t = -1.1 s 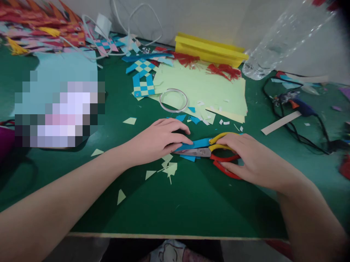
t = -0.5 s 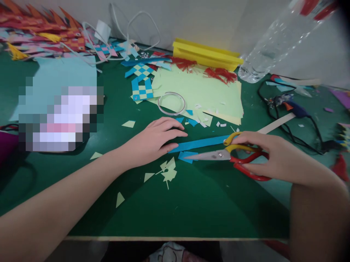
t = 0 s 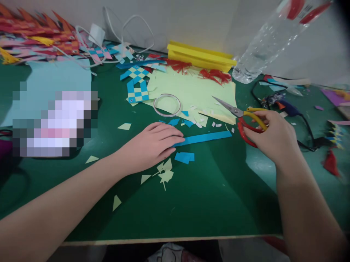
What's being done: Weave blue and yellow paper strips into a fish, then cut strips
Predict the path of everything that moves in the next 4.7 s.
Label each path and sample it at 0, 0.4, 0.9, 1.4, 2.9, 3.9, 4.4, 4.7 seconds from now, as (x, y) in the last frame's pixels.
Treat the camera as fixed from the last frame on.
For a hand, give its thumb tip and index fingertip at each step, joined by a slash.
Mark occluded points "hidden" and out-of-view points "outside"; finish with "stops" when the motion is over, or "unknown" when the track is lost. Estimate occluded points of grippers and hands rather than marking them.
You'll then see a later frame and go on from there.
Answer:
scissors with red and yellow handles: (242, 114) (233, 117) (232, 118) (232, 118) (231, 118) (244, 109) (221, 131) (222, 132)
long blue paper strip: (197, 139) (197, 139) (196, 139) (193, 143) (193, 142) (186, 132) (183, 130) (183, 130)
left hand: (175, 148)/(185, 142) (176, 148)/(180, 146) (176, 149)/(184, 141) (177, 149)/(184, 142) (171, 140)/(177, 136) (166, 132)/(170, 129) (164, 130)/(166, 129) (163, 130)/(166, 130)
right hand: (242, 128)/(250, 115) (237, 126)/(248, 111) (217, 143)/(212, 136) (213, 147)/(206, 143) (235, 126)/(239, 116) (236, 129)/(253, 112) (225, 145)/(228, 126) (224, 146)/(227, 129)

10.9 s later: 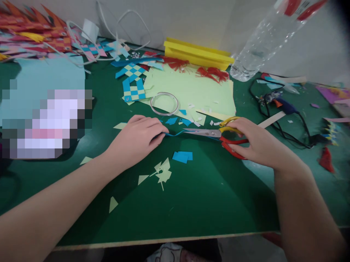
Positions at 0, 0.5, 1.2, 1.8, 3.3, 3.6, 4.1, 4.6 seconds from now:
scissors with red and yellow handles: (220, 133) (220, 133) (220, 134) (218, 137) (215, 137) stops
right hand: (226, 145)/(223, 131) (227, 143)/(223, 131) (227, 143)/(223, 131) (224, 148)/(222, 134) (220, 148)/(219, 135) stops

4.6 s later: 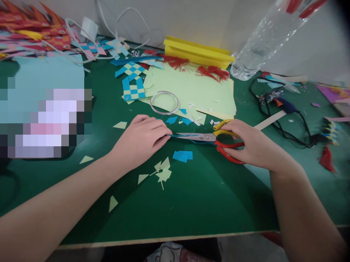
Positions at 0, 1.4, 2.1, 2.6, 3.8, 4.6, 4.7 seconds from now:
scissors with red and yellow handles: (214, 138) (225, 119) stops
long blue paper strip: (182, 136) (183, 132) (186, 133) (189, 135) (191, 140) (193, 135) (193, 134)
left hand: (169, 135)/(170, 137) (165, 131)/(166, 129) (167, 136)/(167, 135) (168, 135)/(171, 132) (169, 137)/(177, 141) (170, 134)/(176, 135) (170, 133)/(173, 132)
right hand: (221, 149)/(218, 135) (231, 131)/(237, 117) (217, 138)/(211, 127) (212, 139)/(204, 131) (206, 152)/(202, 143) (218, 138)/(216, 137) (218, 134)/(217, 132)

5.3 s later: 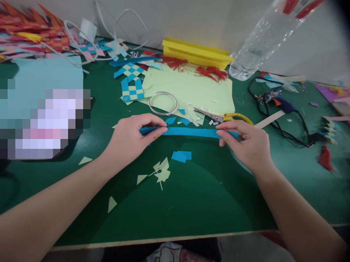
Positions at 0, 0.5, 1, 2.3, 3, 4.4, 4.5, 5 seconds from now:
long blue paper strip: (190, 132) (190, 132) (189, 130) (194, 144) (199, 74) stops
thin white tape roll: (163, 103) (163, 103) (163, 103) (163, 103) (163, 103) (158, 116) stops
left hand: (165, 128)/(164, 127) (165, 129)/(164, 129) (166, 129)/(165, 127) (162, 125)/(167, 125) (157, 122)/(164, 123) (169, 137)/(174, 124) (170, 136)/(174, 125) (166, 135)/(172, 126)
right hand: (219, 132)/(216, 129) (216, 135)/(216, 129) (216, 134)/(216, 126) (220, 127)/(217, 127) (208, 96)/(208, 92) (209, 113)/(210, 102) (204, 115)/(204, 104) (198, 107)/(196, 109)

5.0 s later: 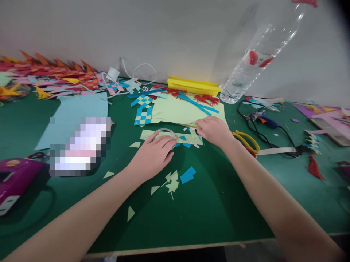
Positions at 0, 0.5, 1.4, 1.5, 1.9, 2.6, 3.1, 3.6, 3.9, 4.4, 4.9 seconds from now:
stack of green, yellow and pink paper sheets: (188, 111) (187, 111) (188, 110) (189, 110) (189, 109) (188, 108) (186, 105) (186, 108) (186, 106) (187, 105) (194, 100)
right hand: (198, 127)/(196, 128) (196, 127)/(192, 123) (196, 124)/(194, 125) (197, 123)/(195, 125) (201, 121)/(198, 121) (198, 119)/(192, 116) (192, 119)/(190, 116) (184, 121)/(182, 118) (185, 120)/(183, 117) (188, 115)/(183, 112) (196, 108)/(191, 106)

